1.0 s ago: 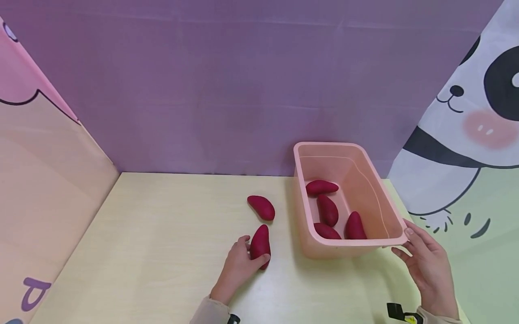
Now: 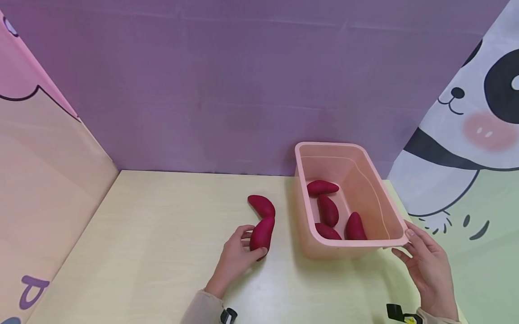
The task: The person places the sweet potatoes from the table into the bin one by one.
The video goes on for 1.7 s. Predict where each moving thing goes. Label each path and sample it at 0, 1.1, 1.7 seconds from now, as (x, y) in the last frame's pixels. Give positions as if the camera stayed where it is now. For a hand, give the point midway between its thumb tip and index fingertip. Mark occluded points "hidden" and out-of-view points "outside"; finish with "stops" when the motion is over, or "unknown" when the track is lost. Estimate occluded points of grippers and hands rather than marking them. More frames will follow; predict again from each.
purple sweet potato: (262, 237) (288, 179) (341, 160)
left hand: (254, 236) (279, 180) (331, 162)

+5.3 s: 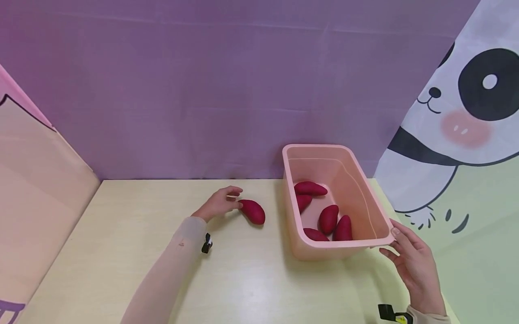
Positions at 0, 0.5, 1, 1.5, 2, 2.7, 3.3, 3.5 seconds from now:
purple sweet potato: (252, 212) (253, 210) (252, 212) (253, 212) (251, 211) (259, 199) (285, 185) (302, 176)
left hand: (236, 196) (237, 202) (240, 207) (239, 206) (235, 204) (243, 190) (268, 175) (284, 170)

